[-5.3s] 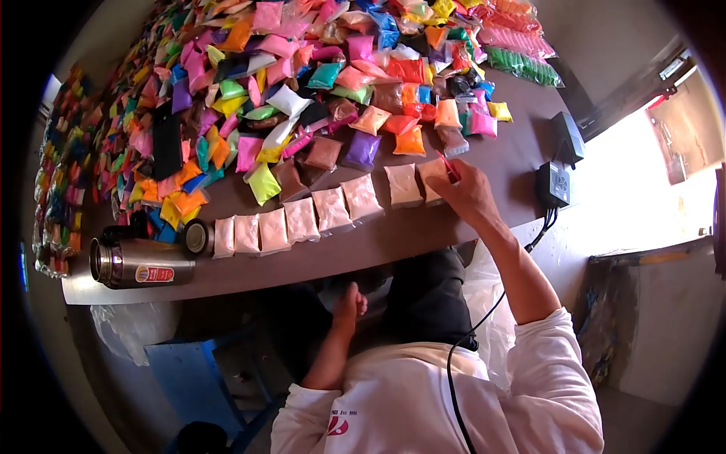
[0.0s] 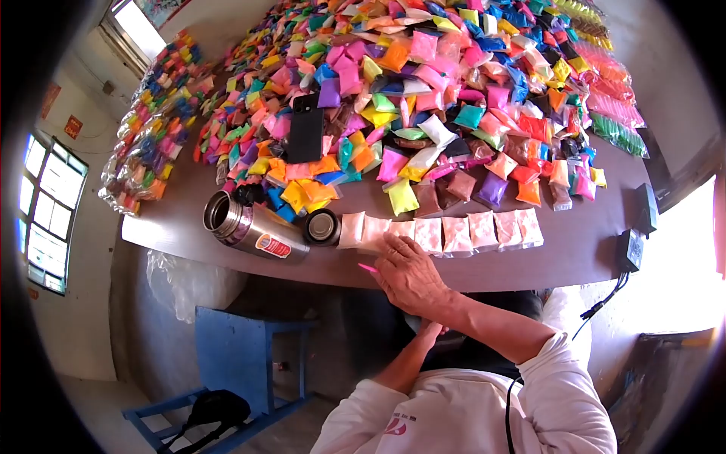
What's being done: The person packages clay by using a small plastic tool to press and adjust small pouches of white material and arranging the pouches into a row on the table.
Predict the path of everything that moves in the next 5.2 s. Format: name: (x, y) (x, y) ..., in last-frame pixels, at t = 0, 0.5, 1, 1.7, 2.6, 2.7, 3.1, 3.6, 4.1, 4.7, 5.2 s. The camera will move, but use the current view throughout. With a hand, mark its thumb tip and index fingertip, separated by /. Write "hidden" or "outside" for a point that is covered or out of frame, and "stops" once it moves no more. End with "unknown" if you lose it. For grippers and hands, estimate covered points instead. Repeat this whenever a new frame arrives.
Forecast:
small pink plastic tool: (369, 269) (412, 270) (465, 260) (534, 242) hidden hidden hidden (562, 108) (563, 217) (538, 301) (556, 286)
pale clay pouch: hidden hidden hidden hidden hidden hidden hidden (537, 102) (543, 230) (519, 293) (536, 291)
right hand: (377, 274)/(383, 263) (417, 275)/(420, 265) (467, 266)/(467, 253) (534, 244)/(535, 232) (538, 149)/(538, 146) (535, 132)/(538, 136) (516, 106)/(525, 113) (545, 111)/(547, 112) (545, 229)/(544, 221) (523, 304)/(519, 302) (541, 294)/(532, 297)

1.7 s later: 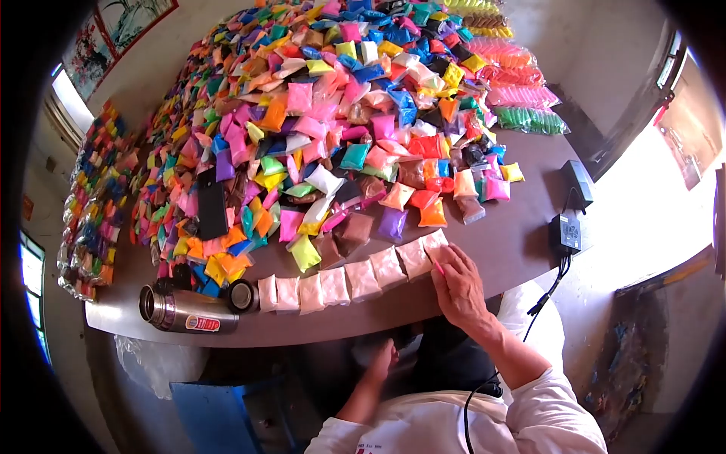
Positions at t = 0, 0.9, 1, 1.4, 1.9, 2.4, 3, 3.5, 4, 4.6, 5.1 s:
small pink plastic tool: (439, 268) hidden hidden hidden (447, 119) (465, 235) (462, 321) (477, 302) (478, 303) (478, 309) (483, 314)
pale clay pouch: hidden hidden hidden hidden (420, 122) (446, 254) (440, 318) (457, 313) (460, 320) (457, 325) (464, 325)
left hand: (391, 339)/(392, 350) (387, 338)/(388, 350) (383, 341)/(386, 352) (380, 339)/(384, 352) (382, 339)/(385, 353) (396, 340)/(394, 353) (439, 333)/(447, 347) (455, 329)/(461, 346) (452, 332)/(453, 351) (449, 337)/(449, 357) (454, 339)/(453, 359)
right hand: (440, 270)/(439, 257) (422, 174)/(424, 170) (419, 155)/(425, 158) (403, 130)/(416, 133) (429, 129)/(434, 128) (446, 253)/(446, 244) (445, 329)/(442, 326) (461, 316)/(455, 319) (459, 313)/(454, 315) (466, 324)/(459, 324) (460, 328)/(456, 324)

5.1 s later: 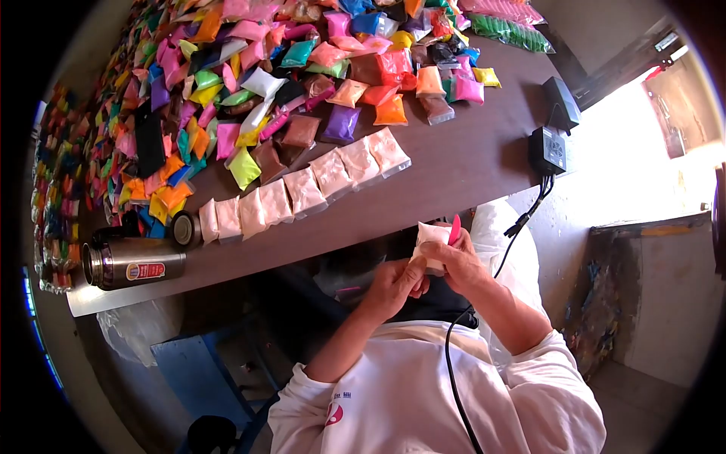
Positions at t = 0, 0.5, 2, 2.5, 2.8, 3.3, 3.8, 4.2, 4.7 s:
pale clay pouch: (431, 244) (432, 247) (421, 249) (417, 246) (419, 258) (417, 251) (422, 248) (418, 248) (417, 240)
left hand: (420, 261)/(420, 285) (420, 261)/(420, 289) (411, 259)/(405, 290) (403, 258)/(400, 289) (402, 254)/(402, 286) (401, 260)/(410, 281) (408, 257)/(416, 278) (403, 255)/(412, 275) (400, 245)/(407, 271)
right hand: (427, 247)/(421, 242) (429, 248)/(423, 243) (443, 239)/(421, 237) (442, 246)/(412, 242) (423, 268)/(412, 248) (425, 244)/(425, 246) (428, 240)/(421, 243) (424, 241)/(415, 244) (447, 219)/(433, 238)

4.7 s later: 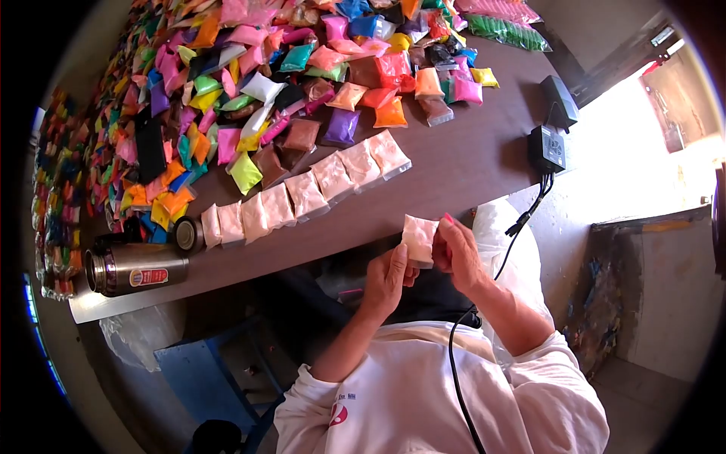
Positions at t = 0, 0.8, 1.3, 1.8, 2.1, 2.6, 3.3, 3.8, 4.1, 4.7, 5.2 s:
small pink plastic tool: (448, 219) (429, 220) (432, 206) (437, 194) (420, 216) (428, 191) (426, 198) (423, 222) (427, 214) (430, 222) (442, 200)
pale clay pouch: (419, 241) (420, 218) stops
left hand: (402, 247)/(409, 272) (410, 225)/(415, 254) (411, 229)/(415, 256) (416, 223)/(422, 254) (414, 224)/(420, 257) (416, 224)/(421, 255) (421, 219)/(428, 247) (419, 227)/(428, 254) (424, 222)/(432, 248) (416, 226)/(423, 260) (415, 224)/(421, 257)
right hand: (448, 220)/(434, 239) (440, 222)/(446, 224) (446, 207)/(453, 209) (450, 197)/(457, 201) (435, 216)/(447, 219) (443, 194)/(450, 198) (439, 198)/(451, 202) (433, 223)/(451, 228) (434, 215)/(453, 221) (443, 225)/(458, 230) (453, 204)/(466, 211)

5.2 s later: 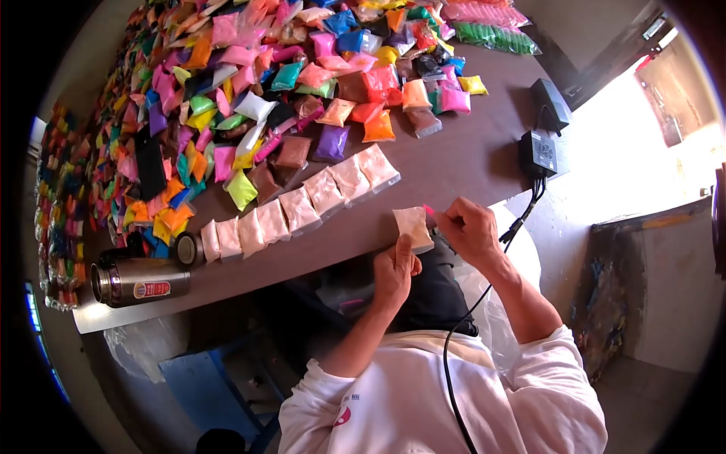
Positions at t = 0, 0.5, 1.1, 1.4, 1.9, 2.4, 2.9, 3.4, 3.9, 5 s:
small pink plastic tool: (430, 211) (415, 227) (413, 227) (439, 197) (435, 198) (411, 209) (420, 200) (427, 207) (412, 226) (409, 208)
left hand: (404, 235)/(413, 267) (409, 230)/(422, 254) (407, 234)/(416, 266) (404, 233)/(413, 262) (402, 238)/(411, 268) (407, 237)/(414, 267) (374, 236)/(406, 270) (383, 236)/(404, 253) (403, 235)/(416, 261) (401, 230)/(412, 263)
right hand: (441, 214)/(454, 220) (424, 227)/(442, 233) (428, 230)/(441, 234) (450, 206)/(460, 210) (437, 209)/(453, 208) (411, 215)/(424, 212) (418, 211)/(415, 212) (427, 216)/(430, 215) (424, 229)/(435, 235) (428, 209)/(433, 211)

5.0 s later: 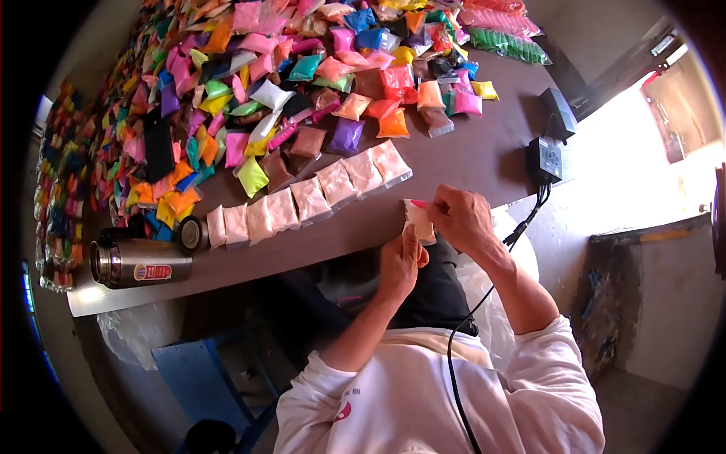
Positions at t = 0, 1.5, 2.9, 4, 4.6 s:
small pink plastic tool: (420, 204) (412, 210) (438, 212) (426, 213) (423, 217)
right hand: (439, 205)/(443, 208) (430, 204)/(437, 204) (433, 219)/(423, 232) (440, 217)/(443, 222) (439, 214)/(446, 220)

